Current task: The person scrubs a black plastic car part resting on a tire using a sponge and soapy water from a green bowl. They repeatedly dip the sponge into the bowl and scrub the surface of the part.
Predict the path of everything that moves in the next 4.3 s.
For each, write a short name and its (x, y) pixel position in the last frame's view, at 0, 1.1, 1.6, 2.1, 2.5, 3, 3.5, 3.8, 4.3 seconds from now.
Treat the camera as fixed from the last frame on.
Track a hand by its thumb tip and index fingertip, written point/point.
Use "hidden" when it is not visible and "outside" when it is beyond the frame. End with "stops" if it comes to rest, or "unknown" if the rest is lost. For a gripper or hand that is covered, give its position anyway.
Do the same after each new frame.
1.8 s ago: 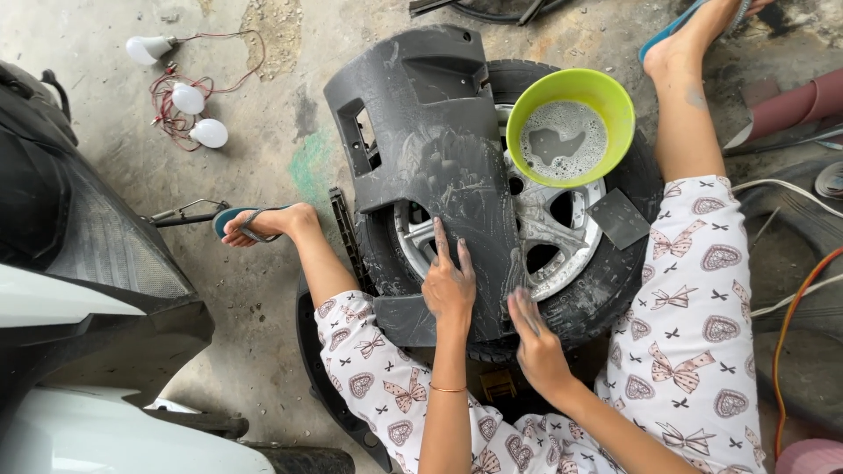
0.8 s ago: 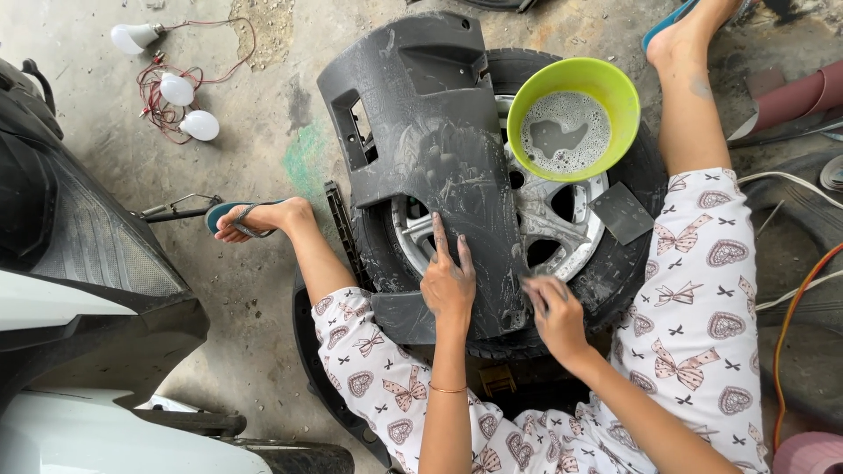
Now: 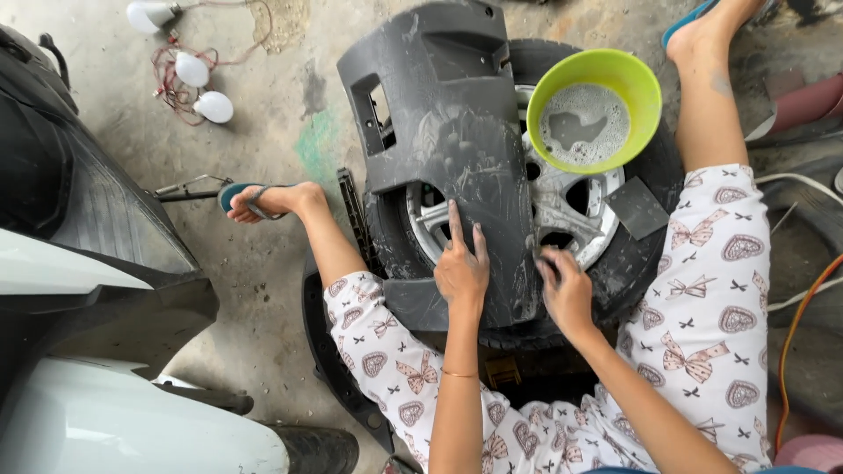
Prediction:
small gray scrubbing sponge: (539, 255) (541, 271) (534, 261) (538, 252) (538, 252) (540, 260) (536, 293) (564, 216) (574, 239)
left hand: (478, 230)/(450, 203) (478, 229)/(452, 202) (481, 230)/(453, 203) (481, 231)/(453, 203) (479, 229)/(450, 202) (481, 230)/(452, 202) (480, 231)/(451, 203) (516, 265)/(504, 229) (548, 312)/(533, 268)
right hand: (541, 263)/(540, 257) (539, 275)/(537, 267) (535, 299)/(519, 269) (544, 291)/(533, 260) (544, 289)/(534, 254) (544, 297)/(538, 260) (539, 326)/(526, 290) (564, 230)/(569, 226) (579, 252)/(577, 245)

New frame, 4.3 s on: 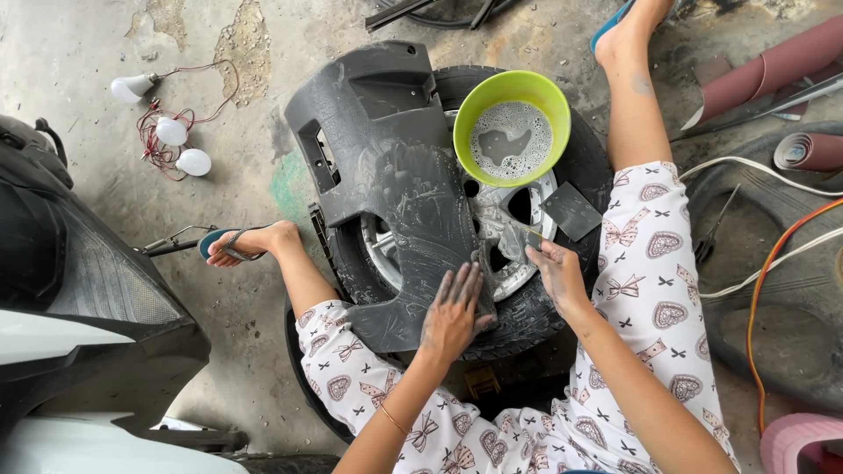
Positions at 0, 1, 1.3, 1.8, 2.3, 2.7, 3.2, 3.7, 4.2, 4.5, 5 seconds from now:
small gray scrubbing sponge: (531, 241) (482, 298) (488, 310) (466, 261) (488, 255) (485, 291) (488, 259) (467, 287) (462, 262) (450, 168) (439, 173)
left hand: (498, 318)/(482, 276) (431, 261)/(389, 240) (431, 263)/(393, 242) (434, 265)/(396, 240) (432, 261)/(393, 241) (409, 256)/(411, 266) (405, 247)/(413, 263) (406, 239)/(415, 251) (405, 238)/(414, 247) (409, 238)/(416, 246) (413, 239)/(416, 244)
right hand: (535, 253)/(536, 246) (486, 330)/(476, 303) (494, 344)/(483, 315) (476, 297)/(457, 266) (491, 296)/(488, 253) (499, 332)/(477, 292) (494, 293)/(485, 257) (480, 326)/(455, 293) (489, 302)/(454, 267) (462, 200)/(443, 168) (459, 206)/(428, 176)

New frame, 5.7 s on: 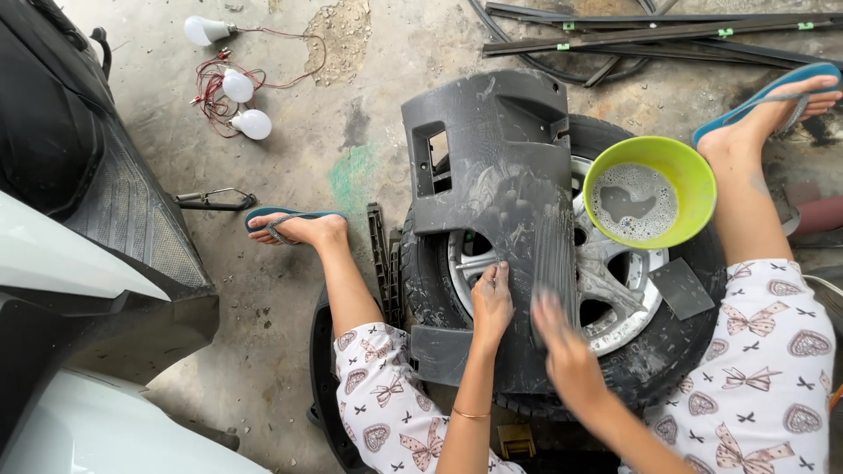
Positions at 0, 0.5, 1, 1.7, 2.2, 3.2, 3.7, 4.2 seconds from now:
small gray scrubbing sponge: (544, 298) (527, 293) (506, 285) (507, 319) (521, 324) (560, 327) (573, 331) (537, 325)
left hand: (503, 264)/(511, 274) (495, 270)/(507, 273) (462, 305)/(462, 323) (459, 302)/(462, 318) (464, 300)/(463, 275) (528, 286)/(527, 254) (527, 278)/(524, 244) (498, 286)/(492, 273)
right hand: (558, 335)/(532, 303) (547, 327)/(514, 300) (542, 311)/(495, 290) (558, 333)/(500, 323) (555, 345)/(514, 331) (578, 373)/(558, 333) (587, 372)/(570, 333) (570, 356)/(534, 331)

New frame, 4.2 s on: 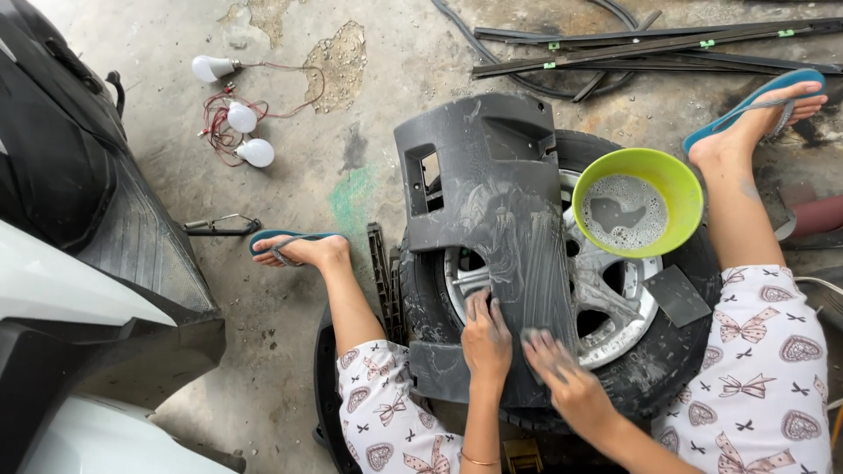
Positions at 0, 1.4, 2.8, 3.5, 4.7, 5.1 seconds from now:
black plastic car panel: (494, 237) (498, 242) (497, 237) (492, 236) (496, 255) (508, 259)
small gray scrubbing sponge: (533, 340) (542, 379) (494, 254) (654, 207) (664, 209) (666, 208)
left hand: (494, 302)/(488, 289) (515, 327)/(506, 291) (470, 332)/(472, 334) (474, 224)/(470, 246) (486, 245)/(483, 266) (499, 257)/(505, 277)
right hand: (569, 370)/(529, 346) (581, 415)/(539, 390) (512, 280)/(480, 262) (650, 205)/(663, 202) (661, 206)/(670, 203) (656, 212)/(670, 205)

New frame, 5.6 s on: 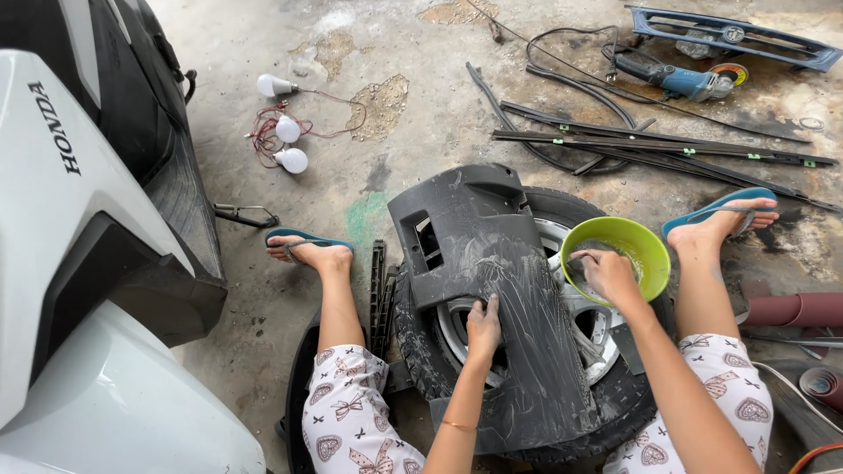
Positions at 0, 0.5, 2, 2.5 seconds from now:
black plastic car panel: (491, 290) (484, 281) (489, 277) (501, 271)
small gray scrubbing sponge: (580, 261) (524, 267) (562, 296) (575, 306)
left hand: (493, 296)/(490, 306) (502, 363)/(495, 388) (507, 309)/(502, 318) (503, 302)/(502, 320)
right hand: (585, 265)/(573, 262) (504, 281)/(517, 256) (530, 316)/(553, 289) (544, 321)/(568, 299)

